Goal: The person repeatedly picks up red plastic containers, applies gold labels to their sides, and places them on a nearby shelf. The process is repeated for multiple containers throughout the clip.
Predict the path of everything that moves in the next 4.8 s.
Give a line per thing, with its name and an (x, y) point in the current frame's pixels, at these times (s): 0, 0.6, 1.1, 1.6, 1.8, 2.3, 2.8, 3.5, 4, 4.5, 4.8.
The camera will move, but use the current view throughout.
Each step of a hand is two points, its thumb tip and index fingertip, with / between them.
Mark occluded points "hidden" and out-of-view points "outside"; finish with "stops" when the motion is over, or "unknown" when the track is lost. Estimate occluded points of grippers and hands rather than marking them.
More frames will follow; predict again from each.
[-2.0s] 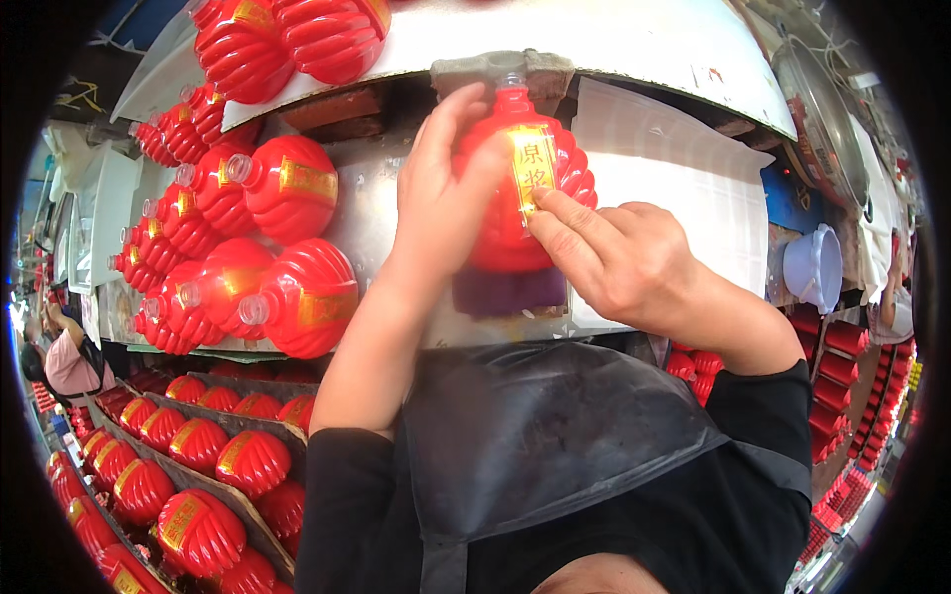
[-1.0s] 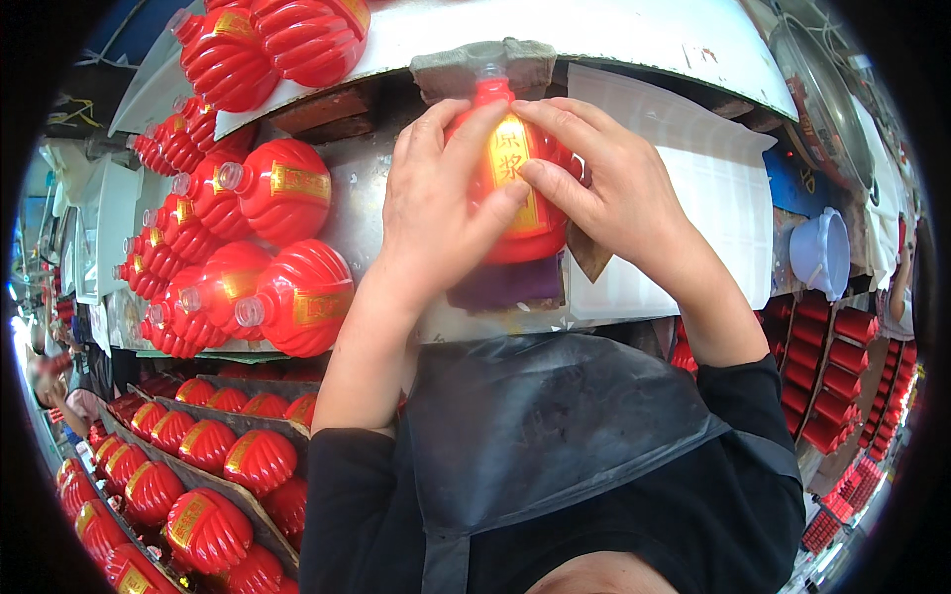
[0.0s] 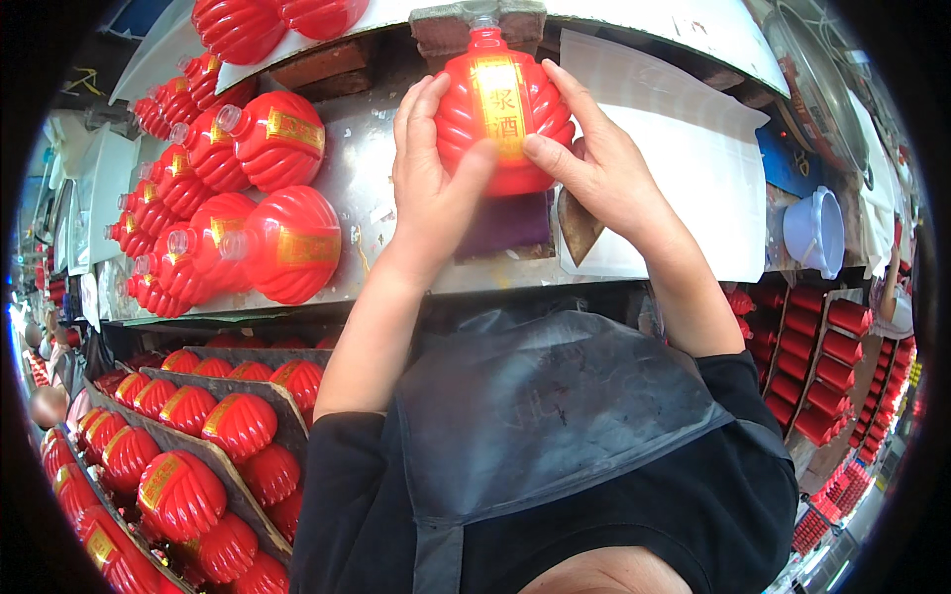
flat brown scraper: (576, 223) (598, 214) (595, 214) (572, 225) (572, 225) (576, 225) (577, 192) (579, 191) (582, 184) (585, 180) (588, 188)
left hand: (489, 144)/(443, 80) (428, 127)/(430, 82) (442, 132)/(433, 83) (487, 152)/(443, 87) unknown
right hand: (527, 142)/(548, 70) (550, 128)/(551, 78) (555, 124)/(554, 70) (520, 148)/(554, 78) (520, 150)/(554, 80) (527, 142)/(552, 72) (529, 114)/(514, 61) (528, 114)/(514, 60) (515, 111)/(488, 67) (522, 104)/(502, 55) (529, 119)/(513, 66)

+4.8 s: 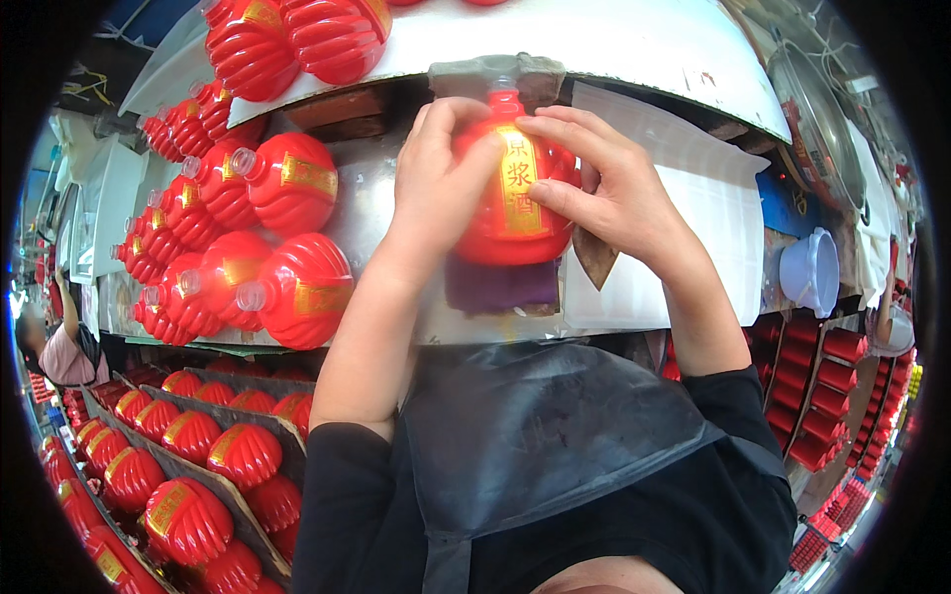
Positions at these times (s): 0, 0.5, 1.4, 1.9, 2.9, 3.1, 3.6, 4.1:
flat brown scraper: (594, 254) (600, 280) (582, 282) (595, 270) (540, 140) (511, 103) (548, 197) (523, 248)
left hand: (490, 133)/(476, 111) (472, 189)/(456, 134) (509, 209)/(465, 141) (505, 201)/(464, 121) (514, 197)/(493, 114) (511, 189)/(473, 114) (483, 177)/(462, 123) (491, 196)/(453, 136)
right hand: (541, 184)/(528, 127) (554, 207)/(557, 128) (537, 210)/(557, 123) (556, 196)/(561, 120) (537, 137)/(517, 104) (523, 112)/(506, 93) (577, 209)/(571, 202) (559, 260)/(543, 265)

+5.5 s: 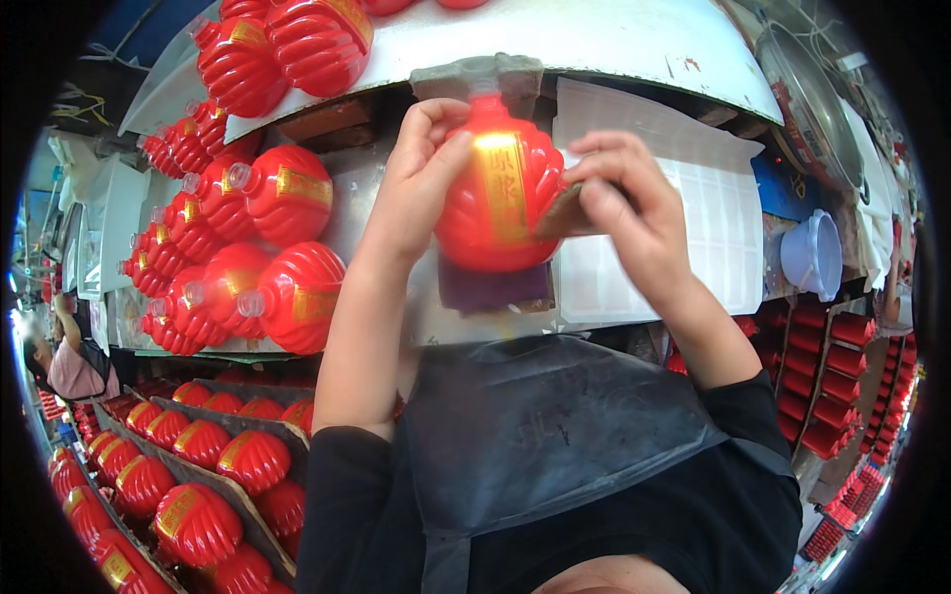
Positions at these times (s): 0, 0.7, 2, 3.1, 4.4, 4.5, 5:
red ribbed plastic bottle with gold label: (499, 190) (504, 219) (492, 190) (500, 201) stops
flat brown scraper: (572, 211) (585, 260) (506, 217) (554, 143) (527, 117) (517, 144) (551, 137)
left hand: (471, 134)/(466, 104) (505, 191)/(480, 117) (432, 122)/(451, 97) (439, 152)/(439, 113) (433, 149)/(434, 115) (438, 153)/(436, 117) (458, 154)/(434, 109)
right hand: (580, 186)/(570, 166) (515, 179)/(523, 142) (537, 220)/(522, 220) (558, 131)/(566, 104) (529, 109)/(525, 70) (532, 127)/(525, 90) (555, 127)/(552, 96)

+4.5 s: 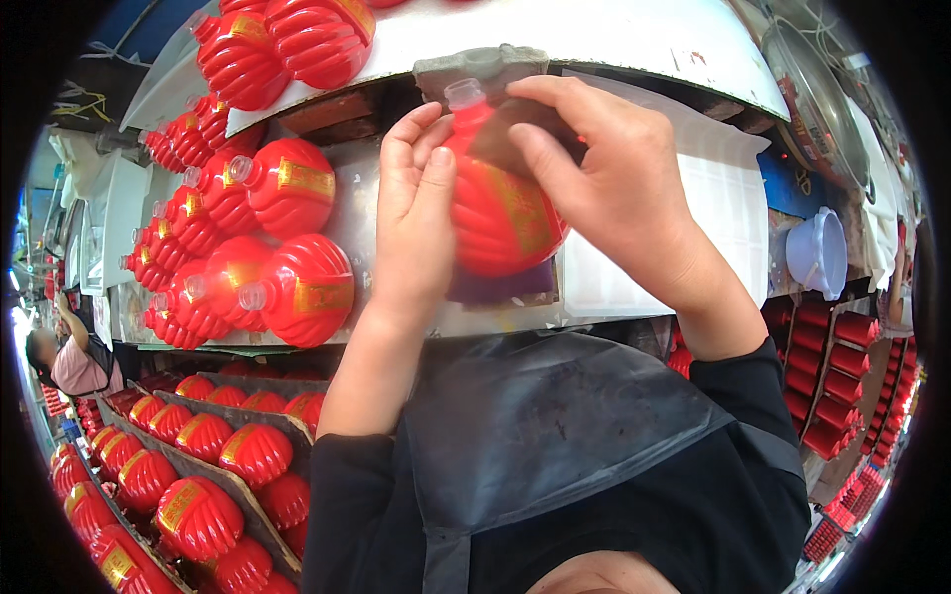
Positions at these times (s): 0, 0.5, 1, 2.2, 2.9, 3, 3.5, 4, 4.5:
red ribbed plastic bottle with gold label: (501, 193) (506, 197) (481, 180) (510, 200) (484, 187) (481, 184) (465, 174) (462, 181) (546, 48)
flat brown scraper: (520, 135) (555, 129) (525, 233) (567, 132) (540, 123) (538, 128) (462, 267) (497, 260) (630, 269)
left hand: (441, 145)/(438, 108) (460, 146)/(437, 101) (419, 97)/(430, 94) (448, 131)/(440, 116) (390, 123)/(394, 120) (385, 123)/(391, 121) (365, 129)/(379, 130) (356, 139)/(370, 134) outside
right hand: (536, 119)/(529, 80) (559, 119)/(556, 87) (534, 272)/(528, 262) (555, 140)/(552, 102) (539, 130)/(537, 95) (531, 125)/(525, 92) (500, 263)/(484, 255) (531, 244)/(520, 227) (624, 229)/(618, 236)

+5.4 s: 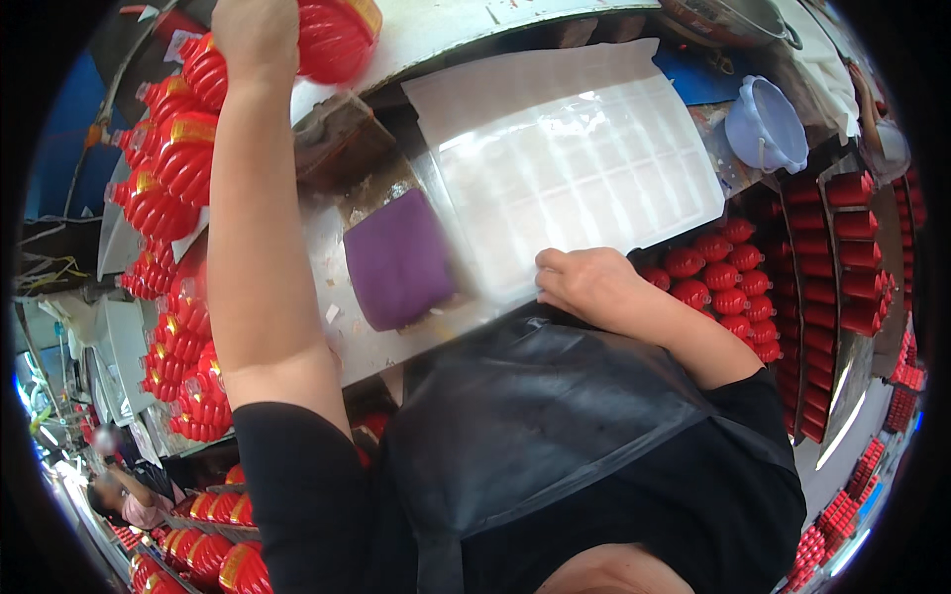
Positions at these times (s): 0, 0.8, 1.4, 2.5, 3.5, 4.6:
flat brown scraper: hidden hidden hidden (652, 173) (593, 170) (583, 170)
white cover paper sheet: (562, 163) (562, 163) (566, 156) (584, 118) (628, 107) (619, 113)
left hand: outside (327, 99)/(325, 82) (415, 241)/(415, 223) (485, 258)/(486, 258) (498, 220)/(499, 210) (482, 121)/(504, 110)
right hand: (549, 295)/(559, 286) (535, 303)/(541, 301) (530, 287)/(531, 284) (660, 115)/(664, 114) (570, 132)/(582, 116) (564, 123)/(563, 117)

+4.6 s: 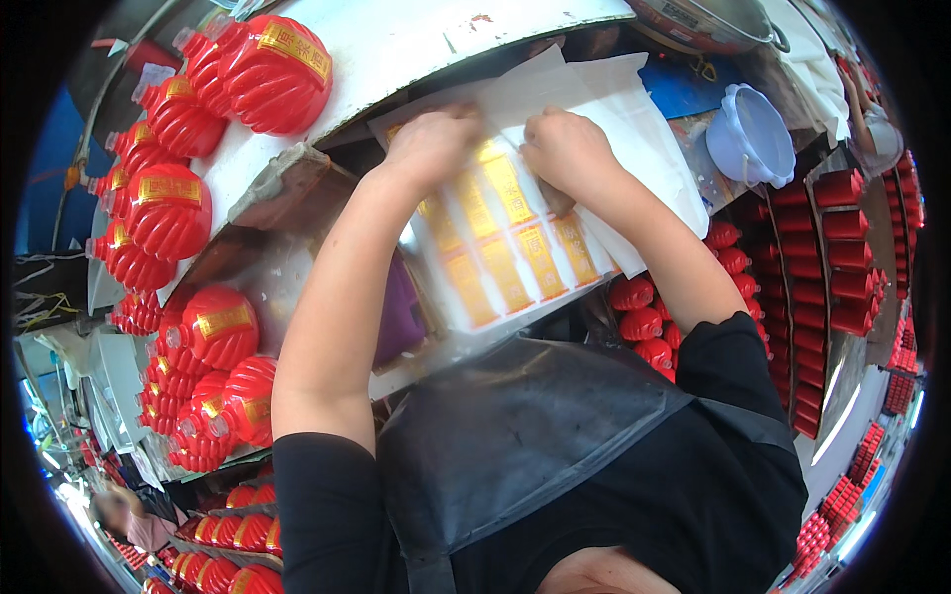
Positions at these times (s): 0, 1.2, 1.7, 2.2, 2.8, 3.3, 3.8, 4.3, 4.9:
flat brown scraper: (556, 196) (657, 190) (712, 195) (715, 201) (721, 217) (743, 211) (743, 206) (744, 207) (795, 217)
white cover paper sheet: (594, 131) (625, 135) (676, 126) (672, 130) (674, 135) (695, 141) (694, 137) (698, 135) (765, 149)
left hand: (450, 150)/(473, 136) (497, 150)/(515, 127) (501, 147)/(519, 124) (565, 117)/(568, 95) (585, 68)/(582, 66) (541, 110)/(549, 97) (567, 106)/(574, 96) (610, 124)/(617, 118) (613, 112)/(611, 110)
right hand: (535, 148)/(534, 140) (647, 119)/(643, 106) (721, 125)/(718, 110) (721, 133)/(719, 123) (728, 148)/(725, 136) (755, 145)/(752, 132) (755, 141)/(752, 127) (756, 142)/(753, 129) (826, 155)/(827, 138)

